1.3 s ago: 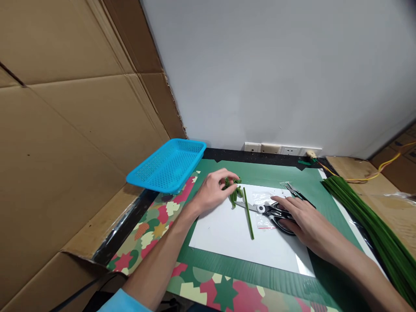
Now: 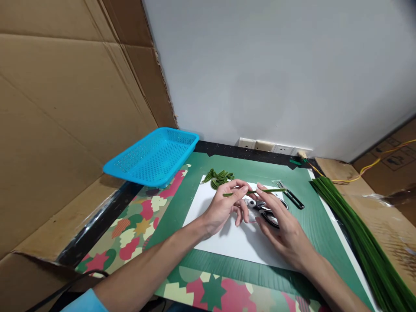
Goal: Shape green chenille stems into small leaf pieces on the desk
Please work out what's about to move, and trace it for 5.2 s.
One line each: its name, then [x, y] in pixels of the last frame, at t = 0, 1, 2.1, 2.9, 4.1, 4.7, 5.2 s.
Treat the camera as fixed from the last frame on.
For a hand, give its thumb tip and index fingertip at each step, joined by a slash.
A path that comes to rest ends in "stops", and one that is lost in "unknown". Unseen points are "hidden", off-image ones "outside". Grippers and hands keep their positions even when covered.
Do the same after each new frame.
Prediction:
green chenille stem: [255, 192] [261, 200] [261, 205] stops
left hand: [249, 186]/[250, 190] [258, 196]/[255, 198] [264, 203]/[259, 203] [263, 199]/[262, 200] [269, 207]/[267, 207] [267, 202]/[263, 215] [263, 198]/[263, 210]
right hand: [261, 218]/[256, 192] [262, 211]/[262, 200] [266, 220]/[261, 216] [265, 217]/[264, 222] [263, 219]/[265, 230] stops

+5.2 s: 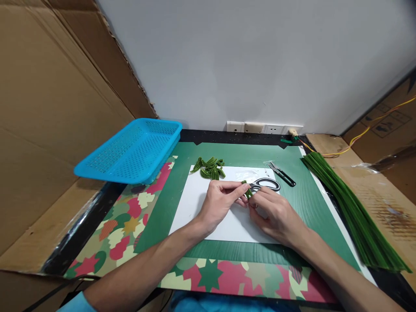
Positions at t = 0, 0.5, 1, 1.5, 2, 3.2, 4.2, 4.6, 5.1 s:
black and white scissors: [261, 185] [261, 185] [261, 185] [261, 185] [261, 185] [261, 185] [261, 185] [261, 185] [253, 190]
green chenille stem: [248, 191] [246, 188] [246, 188] [244, 188] [244, 188] [244, 189] [243, 191] [244, 190] [232, 181]
left hand: [251, 183]/[252, 195] [246, 180]/[247, 186] [244, 179]/[246, 186] [242, 179]/[244, 184] [243, 179]/[244, 183] [243, 179]/[244, 184] [249, 185]/[251, 194] [251, 188]/[249, 205] [238, 170]/[239, 181]
right hand: [254, 204]/[254, 214] [254, 202]/[253, 209] [254, 199]/[251, 194] [255, 199]/[253, 202] [252, 199]/[252, 200] [252, 199]/[253, 206] [258, 192]/[254, 194] [258, 192]/[255, 190] [269, 196]/[258, 183]

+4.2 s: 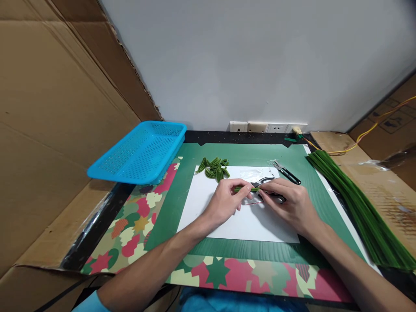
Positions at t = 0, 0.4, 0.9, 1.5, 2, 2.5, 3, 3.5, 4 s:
black and white scissors: [263, 185] [263, 185] [257, 188] [280, 165] [275, 170] [278, 169] [282, 165] [288, 165] [291, 190]
green chenille stem: [247, 189] [248, 188] [236, 180] [243, 177] [240, 181] [233, 175] [228, 170] [232, 172] [231, 168]
left hand: [253, 184]/[255, 192] [255, 186]/[254, 203] [242, 168]/[244, 180] [247, 175]/[249, 185] [243, 174]/[248, 182] [236, 172]/[235, 184] [230, 167]/[231, 180] [234, 169]/[236, 179] [231, 167]/[239, 173]
right hand: [263, 190]/[259, 192] [262, 191]/[260, 188] [273, 194]/[262, 181] [292, 180]/[287, 162] [289, 181]/[278, 164] [282, 182]/[282, 162] [285, 181]/[286, 154] [276, 183]/[288, 155] [348, 204]/[268, 205]

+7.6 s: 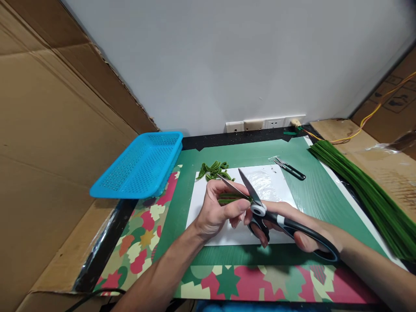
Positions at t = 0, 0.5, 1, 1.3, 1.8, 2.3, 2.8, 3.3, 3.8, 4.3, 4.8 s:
black and white scissors: [263, 212] [262, 212] [262, 214] [264, 211] [266, 210] [264, 210] [263, 210] [264, 208] [261, 209] [261, 208] [265, 179]
green chenille stem: [233, 198] [233, 196] [228, 193] [226, 190] [226, 189] [228, 189] [226, 190] [227, 187] [227, 188] [226, 187] [227, 179]
left hand: [247, 204]/[248, 197] [249, 203]/[249, 202] [240, 209]/[242, 200] [236, 207]/[237, 197] [236, 204]/[239, 195] [235, 205]/[238, 196] [234, 207]/[235, 198] [236, 202]/[238, 195] [237, 203]/[238, 197] [238, 198]/[238, 195] [240, 182]/[238, 177]
right hand: [305, 247]/[249, 225] [305, 252]/[247, 223] [275, 253]/[244, 209] [272, 247]/[244, 210] [278, 244]/[243, 215] [272, 244]/[243, 215] [273, 247]/[241, 213] [271, 242]/[239, 206] [269, 242]/[239, 203] [266, 240]/[239, 203] [264, 201]/[255, 176]

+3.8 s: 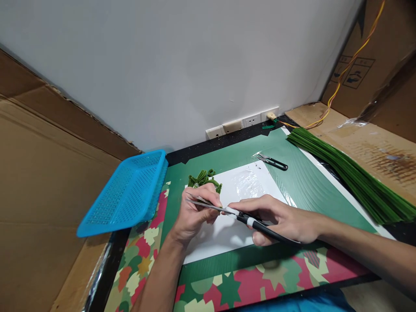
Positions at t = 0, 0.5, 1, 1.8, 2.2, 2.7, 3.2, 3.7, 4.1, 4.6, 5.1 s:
black and white scissors: [239, 216] [240, 214] [243, 183] [250, 182] [248, 182] [245, 186] [240, 186] stops
green chenille stem: [205, 201] [205, 201] [207, 191] [229, 193] [229, 195] [232, 194] [233, 201] [236, 199] stops
left hand: [218, 214]/[219, 207] [218, 208]/[219, 205] [219, 192]/[219, 186] [234, 190]/[238, 183] [238, 192]/[240, 188] [238, 192]/[237, 192] [242, 196]/[239, 195] [242, 200]/[242, 198] stops
right hand: [251, 247]/[223, 213] [249, 245]/[223, 212] [246, 205]/[236, 181] [261, 189]/[247, 175] [261, 189]/[250, 178] [256, 190]/[250, 185] [251, 203]/[246, 208] [251, 216]/[249, 222] [253, 217]/[250, 224] stops

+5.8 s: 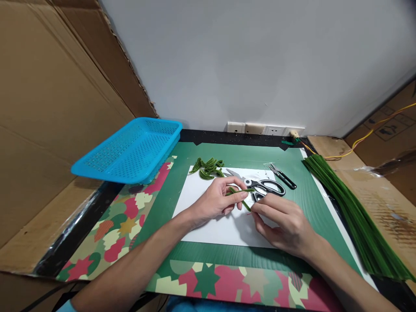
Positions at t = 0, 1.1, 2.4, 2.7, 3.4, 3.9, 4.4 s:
green chenille stem: [244, 191] [247, 191] [253, 193] [254, 196] [258, 192] [260, 187] [254, 193]
short green chenille stem piece: [246, 205] [251, 202] [241, 215] stops
left hand: [252, 194]/[246, 192] [252, 194]/[243, 195] [253, 196]/[253, 194] [254, 200]/[251, 197] [256, 202]/[255, 199] [256, 205]/[257, 201] [257, 200]/[251, 204]
right hand: [257, 212]/[252, 218] [262, 209]/[257, 213] [261, 196]/[261, 193] [257, 200]/[257, 199] [261, 202]/[254, 199] [262, 201]/[258, 197] [260, 204]/[252, 199]

